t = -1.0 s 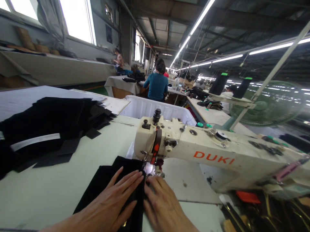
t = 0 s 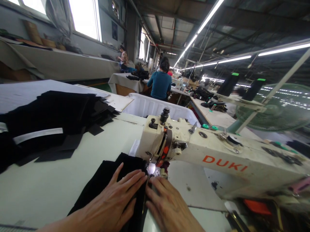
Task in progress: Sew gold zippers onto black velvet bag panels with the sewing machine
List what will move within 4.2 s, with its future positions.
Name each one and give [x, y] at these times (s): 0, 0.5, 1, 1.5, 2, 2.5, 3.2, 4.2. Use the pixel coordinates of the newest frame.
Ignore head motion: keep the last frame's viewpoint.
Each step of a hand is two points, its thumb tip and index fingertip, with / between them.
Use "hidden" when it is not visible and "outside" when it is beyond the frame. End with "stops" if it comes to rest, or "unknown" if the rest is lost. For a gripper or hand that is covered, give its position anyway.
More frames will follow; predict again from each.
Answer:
gold zipper on black tape: [144, 211] [144, 211] [143, 209] [142, 203] [143, 204] [144, 202] [146, 200] [141, 221]
black velvet panel with gold hardware: [111, 198] [115, 198] [115, 196] [115, 190] [114, 192] [116, 192] [118, 192] [109, 205]
left hand: [134, 198]/[150, 184] [132, 197]/[151, 181] [131, 196]/[149, 183] [129, 190]/[149, 180] [135, 189]/[150, 178] [137, 187]/[150, 176] [135, 187]/[150, 174] [137, 198]/[147, 179]
right hand: [147, 203]/[143, 189] [156, 188]/[148, 176] [153, 189]/[147, 175] [154, 182]/[147, 170] [154, 181]/[147, 170] [153, 178]/[146, 169] [158, 180]/[147, 171] [157, 188]/[150, 174]

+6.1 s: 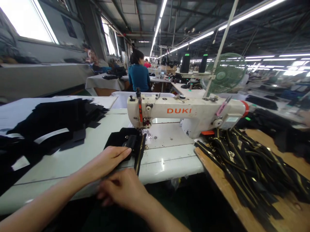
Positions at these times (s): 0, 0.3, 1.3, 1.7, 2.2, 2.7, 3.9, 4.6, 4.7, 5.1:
gold zipper on black tape: [140, 153] [141, 155] [138, 154] [138, 154] [141, 151] [140, 142] [141, 150] [139, 144] [138, 144] [139, 138]
black velvet panel with gold hardware: [120, 148] [114, 146] [117, 157] [116, 155] [119, 152] [120, 143] [119, 145] [117, 143] [117, 141] [119, 136]
left hand: [133, 150]/[124, 161] [119, 148]/[125, 155] [130, 180]/[141, 164] [131, 185]/[142, 164] [134, 167]/[143, 162] [134, 158]/[143, 147] [136, 163]/[146, 150] [133, 165]/[143, 147] [133, 162]/[142, 145] [134, 154]/[142, 139]
right hand: [107, 168]/[106, 174] [143, 194]/[137, 166] [141, 178]/[135, 171] [151, 159]/[141, 161] [149, 144]/[138, 140] [147, 139]/[145, 136] [146, 133]/[146, 133] [147, 140]/[141, 139] [148, 140]/[141, 137] [150, 139]/[142, 138]

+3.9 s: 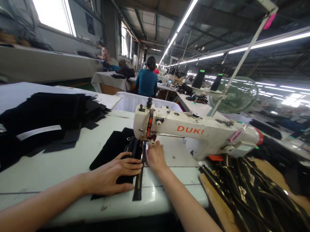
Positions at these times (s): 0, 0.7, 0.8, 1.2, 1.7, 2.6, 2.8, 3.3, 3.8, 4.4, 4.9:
gold zipper on black tape: [141, 168] [140, 162] [140, 161] [141, 154] [142, 147] [142, 146] [142, 146] [128, 138] [135, 148] [142, 160] [142, 172]
black velvet panel with gold hardware: [117, 160] [115, 155] [115, 153] [119, 146] [121, 140] [121, 138] [123, 137] [113, 154] [138, 157] [164, 159] [166, 168]
plain black velvet panel: [52, 116] [52, 116] [52, 116] [52, 116] [52, 116] [52, 116] [52, 116] [52, 116] [53, 117] [47, 132] [109, 179]
left hand: [134, 187]/[147, 170] [130, 191]/[144, 167] [130, 186]/[144, 164] [133, 172]/[144, 155] [134, 159]/[145, 153] [134, 156]/[144, 149] [132, 146]/[139, 142] [133, 159]/[132, 148] [90, 116]/[86, 111] [78, 124]/[72, 131] [124, 178]/[121, 188]
right hand: [149, 146]/[148, 146] [149, 155]/[143, 153] [149, 155]/[142, 150] [152, 154]/[143, 152] [148, 160]/[139, 158] [150, 158]/[141, 150] [150, 158]/[141, 150] [150, 155]/[140, 151] unknown

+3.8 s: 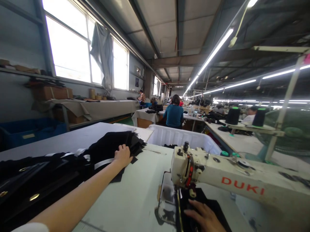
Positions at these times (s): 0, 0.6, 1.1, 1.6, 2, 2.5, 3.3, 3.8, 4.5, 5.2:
gold zipper on black tape: [170, 195] [180, 217] outside outside outside outside [181, 231] [180, 226] [180, 224] [180, 229]
black velvet panel with gold hardware: [175, 210] [208, 224] outside outside outside outside [210, 231] [207, 224] [206, 221] [206, 226]
plain black velvet panel: [111, 151] [108, 166] outside outside outside outside [148, 229] [149, 226] [148, 222] [150, 225]
left hand: [134, 152]/[132, 148] [130, 163]/[125, 168] outside outside outside outside/[176, 219] outside/[182, 216] outside/[180, 210] [167, 230]/[179, 208] [168, 230]/[181, 207]

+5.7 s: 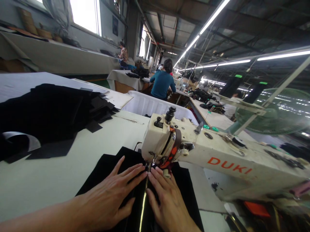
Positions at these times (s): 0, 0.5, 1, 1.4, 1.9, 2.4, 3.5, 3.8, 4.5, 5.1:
gold zipper on black tape: [144, 200] [144, 208] [145, 210] [149, 202] [144, 212] [144, 212] [145, 207] [144, 199] [148, 173] [149, 168]
black velvet panel with gold hardware: [174, 198] [174, 212] outside [186, 228] outside outside outside [180, 225] [175, 190] [175, 180]
plain black velvet panel: [112, 190] [100, 211] [95, 220] [91, 227] [93, 222] [94, 221] [94, 222] [100, 207] [111, 180] [120, 166]
left hand: [130, 196]/[151, 175] [132, 190]/[150, 172] outside/[135, 231] outside/[132, 226] outside outside outside unknown
right hand: [149, 189]/[147, 173] [150, 187]/[147, 172] outside outside outside outside outside outside [145, 199]/[141, 202] [151, 177]/[147, 174]

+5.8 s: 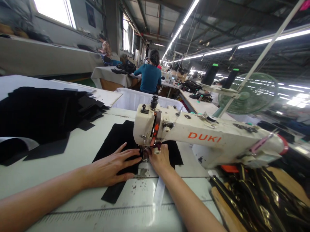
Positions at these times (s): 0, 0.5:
right hand: [149, 149]/[148, 148] [146, 162]/[141, 159]

